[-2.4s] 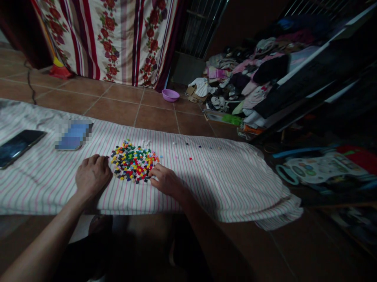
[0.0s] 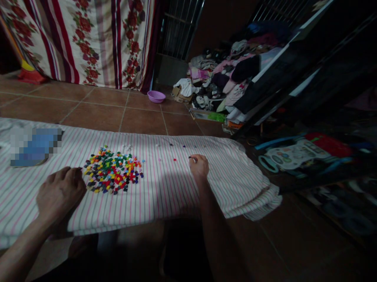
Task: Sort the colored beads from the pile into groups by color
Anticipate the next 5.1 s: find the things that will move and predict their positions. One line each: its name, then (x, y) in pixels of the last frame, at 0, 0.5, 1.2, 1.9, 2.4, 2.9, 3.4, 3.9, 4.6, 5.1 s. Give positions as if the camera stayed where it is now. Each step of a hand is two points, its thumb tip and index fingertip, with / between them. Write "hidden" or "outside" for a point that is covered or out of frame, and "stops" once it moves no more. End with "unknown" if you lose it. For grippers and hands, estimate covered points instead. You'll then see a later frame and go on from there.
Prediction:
dark brown bead: hidden hidden hidden hidden hidden hidden hidden (130, 184) (192, 156) (199, 157)
right hand: (192, 159)/(190, 158) (190, 160)/(188, 159) (190, 160)/(188, 158) (168, 157)/(169, 154) (142, 169)/(139, 170) (136, 175)/(133, 179) (134, 182)/(133, 184) (132, 183)/(131, 186) (196, 157)/(192, 155) (203, 159)/(200, 157)

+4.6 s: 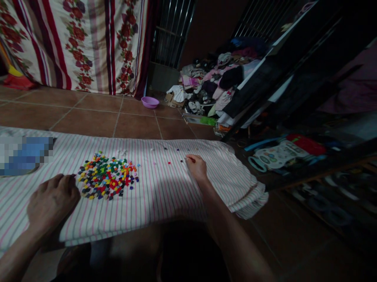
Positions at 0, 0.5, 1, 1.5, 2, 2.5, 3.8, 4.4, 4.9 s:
dark brown bead: (186, 158) (192, 159) stops
right hand: (189, 159)/(185, 157) (196, 161)/(193, 160) (196, 161)/(193, 161) (197, 162)/(193, 160) (170, 166)/(167, 164) (134, 185)/(130, 187) (109, 192)/(108, 195) (105, 195)/(106, 196) (101, 196)/(103, 197)

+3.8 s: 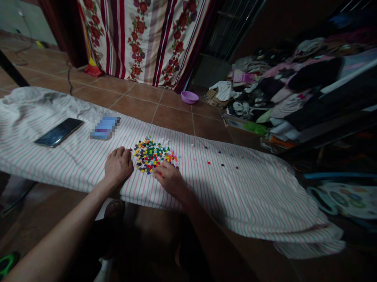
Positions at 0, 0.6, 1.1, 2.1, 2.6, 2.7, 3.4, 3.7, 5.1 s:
right hand: (155, 173)/(154, 175) (152, 175)/(152, 175) (150, 174)/(150, 175) (156, 171)/(152, 172) (156, 159)/(152, 158) (157, 159)/(154, 158) (157, 158)/(154, 159) (158, 159)/(154, 158) (152, 159)/(148, 158)

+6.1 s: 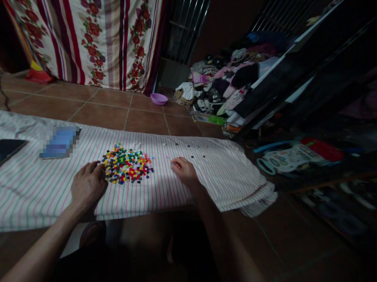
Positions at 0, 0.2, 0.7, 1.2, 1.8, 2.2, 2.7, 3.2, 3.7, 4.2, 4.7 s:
light blue bead: (171, 163) (182, 168) (174, 177) stops
yellow bead: hidden hidden hidden hidden hidden hidden hidden (97, 168) (106, 171) (145, 183) (185, 184)
left hand: (102, 174)/(104, 166) (102, 173)/(102, 166) (102, 174)/(104, 166) (101, 173)/(103, 166) (97, 171)/(105, 166) (96, 171)/(104, 167) (95, 172)/(102, 169) (93, 174)/(97, 169) (97, 176)/(94, 166) (100, 179)/(99, 171) (99, 179)/(98, 174)
right hand: (173, 166)/(170, 165) (186, 170)/(184, 170) (178, 181)/(176, 180) (177, 182)/(173, 181) (124, 172)/(123, 174) (104, 166)/(105, 166) (105, 165)/(103, 165) (99, 167)/(97, 167) (108, 172)/(104, 171) (147, 186)/(141, 182) (186, 185)/(181, 182)

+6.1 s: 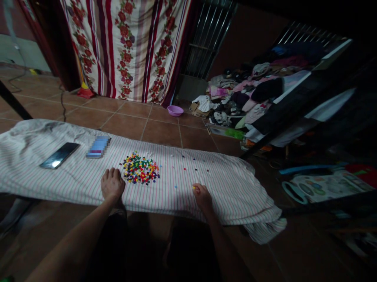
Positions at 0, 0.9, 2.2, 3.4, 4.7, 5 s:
right hand: (196, 190)/(192, 187) (198, 190)/(195, 186) (179, 174)/(176, 171) (132, 159)/(131, 160) stops

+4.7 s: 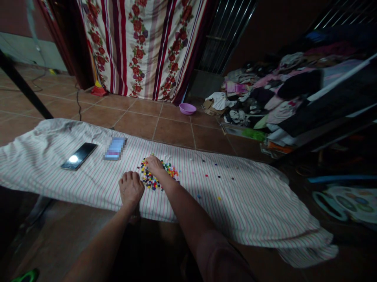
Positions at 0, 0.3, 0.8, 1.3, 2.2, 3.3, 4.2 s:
orange bead: hidden (147, 161) (159, 171) (213, 187) (238, 200) (239, 200) (233, 194)
right hand: (149, 163)/(146, 164) (148, 162)/(146, 162) (162, 172)/(158, 172) (215, 191)/(210, 188) (242, 204)/(235, 201) (243, 204)/(236, 201) (237, 200)/(232, 195)

